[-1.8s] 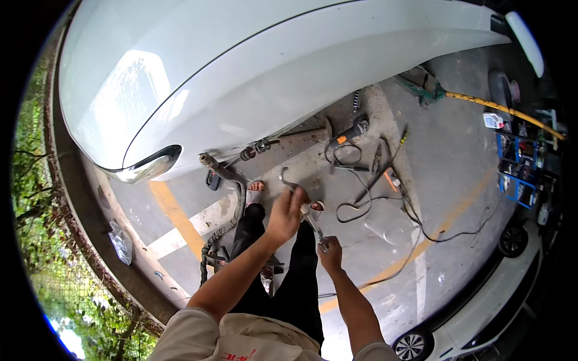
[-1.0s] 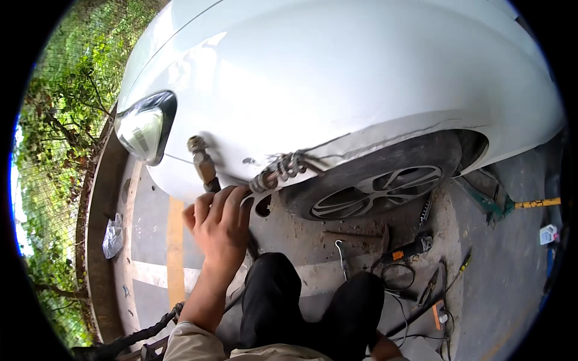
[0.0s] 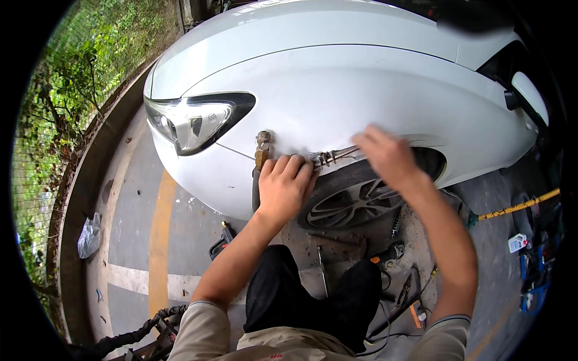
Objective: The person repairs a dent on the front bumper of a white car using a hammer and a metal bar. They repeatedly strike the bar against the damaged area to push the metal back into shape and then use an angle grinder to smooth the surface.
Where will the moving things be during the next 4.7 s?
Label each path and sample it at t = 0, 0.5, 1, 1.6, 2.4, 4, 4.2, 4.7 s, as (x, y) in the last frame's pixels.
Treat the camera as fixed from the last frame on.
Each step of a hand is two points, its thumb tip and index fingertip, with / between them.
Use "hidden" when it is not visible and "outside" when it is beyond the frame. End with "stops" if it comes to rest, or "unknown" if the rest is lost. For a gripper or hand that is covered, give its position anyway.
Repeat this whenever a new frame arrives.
thin dark metal rod: (343, 153) (352, 158) (361, 163) (347, 166) (385, 194) (345, 163) (335, 169) (331, 185)
left hand: (312, 174)/(309, 166) (293, 218)/(297, 216) (314, 207)/(312, 204) (329, 171)/(322, 149) (335, 171)/(337, 158) (298, 168)/(303, 166) (297, 156)/(299, 152) (302, 143)/(298, 142)
right hand: (368, 144)/(360, 141) (436, 203)/(428, 197) (381, 171)/(380, 162) (359, 172)/(361, 170) (384, 201)/(376, 215) (355, 168)/(365, 169) (341, 175)/(345, 184) (331, 193)/(328, 200)

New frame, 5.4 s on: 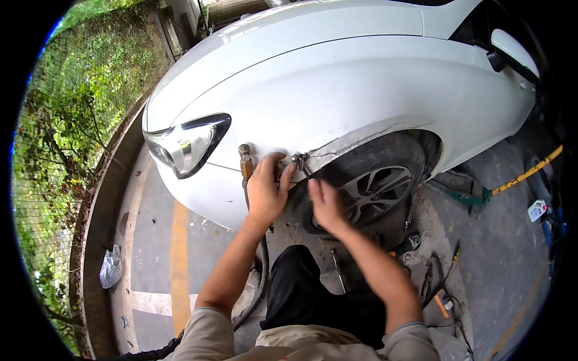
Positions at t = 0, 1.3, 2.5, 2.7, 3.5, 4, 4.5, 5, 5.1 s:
thin dark metal rod: (308, 177) (292, 193) (299, 200) (318, 180) (372, 228) (395, 249) (381, 316) hidden hidden
bunch of metal pulling washers: (294, 162) (291, 172) (284, 167) (275, 168) (278, 170) (255, 167) (308, 294) (314, 315) (320, 310)
left hand: (293, 166)/(282, 158) (297, 177)/(289, 169) (292, 177)/(284, 178) (275, 168)/(274, 179) (288, 175)/(277, 169) (254, 166)/(253, 177) (306, 285)/(309, 289) (310, 306)/(317, 309) (317, 301)/(323, 304)
right hand: (309, 181)/(311, 193) (295, 194)/(291, 213) (302, 207)/(302, 219) (327, 189)/(332, 194) (288, 201)/(289, 208) (394, 261)/(396, 265) (406, 287)/(407, 286) (417, 281)/(418, 281) (413, 266)/(415, 266)

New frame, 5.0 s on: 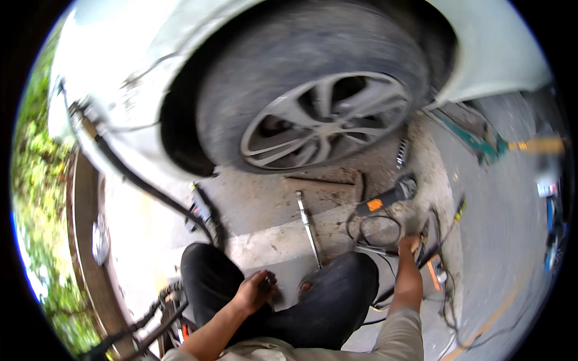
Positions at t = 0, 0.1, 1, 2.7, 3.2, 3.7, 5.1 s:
body hammer with black grip: (375, 251) hidden hidden (372, 251) (368, 254) (323, 211) (307, 162)
left hand: (263, 272)/(271, 276) (269, 268)/(277, 271) (198, 351)/(197, 349) unknown
right hand: (410, 235)/(411, 234) (406, 219)/(408, 218) (285, 209)/(283, 201) (359, 252)/(362, 250) (362, 238)/(364, 237) (322, 195)/(324, 201) (315, 177)/(313, 196)

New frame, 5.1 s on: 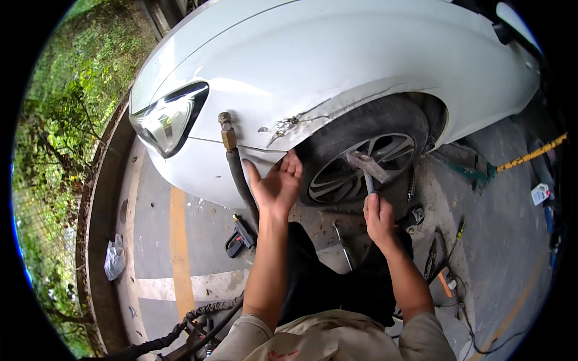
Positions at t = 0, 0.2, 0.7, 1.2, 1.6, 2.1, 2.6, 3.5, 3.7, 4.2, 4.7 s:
body hammer with black grip: (369, 183) (364, 187) (341, 176) (338, 170) (333, 167) (329, 191) (368, 194) (360, 196) (361, 149) (380, 165) (376, 191)
right hand: (369, 195)/(366, 209) (364, 197)/(362, 209) (336, 176)/(337, 177) (330, 177)/(328, 178) (327, 174)/(321, 176) (315, 190)/(311, 187) (355, 200)/(340, 192) (350, 176)/(342, 181) (355, 158)/(344, 171) (371, 172)/(352, 179) (356, 168)/(350, 174)

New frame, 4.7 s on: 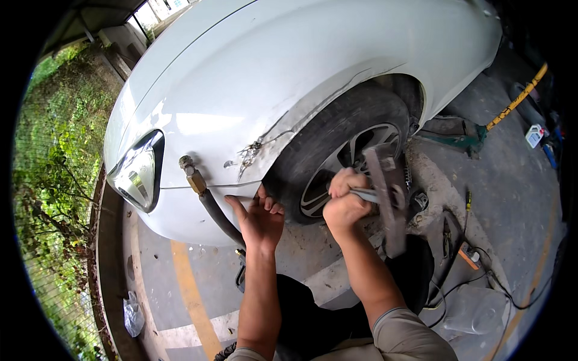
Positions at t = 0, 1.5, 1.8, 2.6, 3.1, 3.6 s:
body hammer with black grip: (366, 195) (378, 180) (366, 178) (317, 210) (318, 197) (285, 194)
left hand: (225, 196)/(260, 186) (227, 195)/(262, 186) (227, 198)/(260, 187) (226, 196)/(262, 186) (229, 186)/(211, 164) (182, 139)/(167, 98)
right hand: (337, 177)/(333, 184) (351, 166)/(345, 171) (348, 171)/(342, 179) (303, 198)/(307, 198) (322, 203)/(306, 226) (294, 202)/(282, 230)

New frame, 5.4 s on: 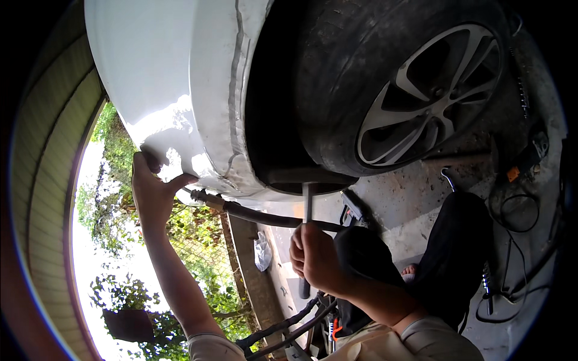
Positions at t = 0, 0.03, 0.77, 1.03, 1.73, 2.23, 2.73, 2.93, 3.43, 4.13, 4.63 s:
body hammer with black grip: (307, 209) (318, 207) (334, 198) (321, 204) (329, 188) (298, 201) (335, 199) (314, 193) (325, 178) (334, 160) (318, 114)
right hand: (303, 220)/(299, 248) (311, 219)/(304, 247) (333, 211)/(319, 239) (319, 216)/(311, 245) (321, 202)/(314, 236) (304, 211)/(295, 242) (323, 210)/(305, 239) (320, 205)/(304, 234) (331, 192)/(312, 226) (329, 179)/(306, 215) (338, 124)/(308, 178)

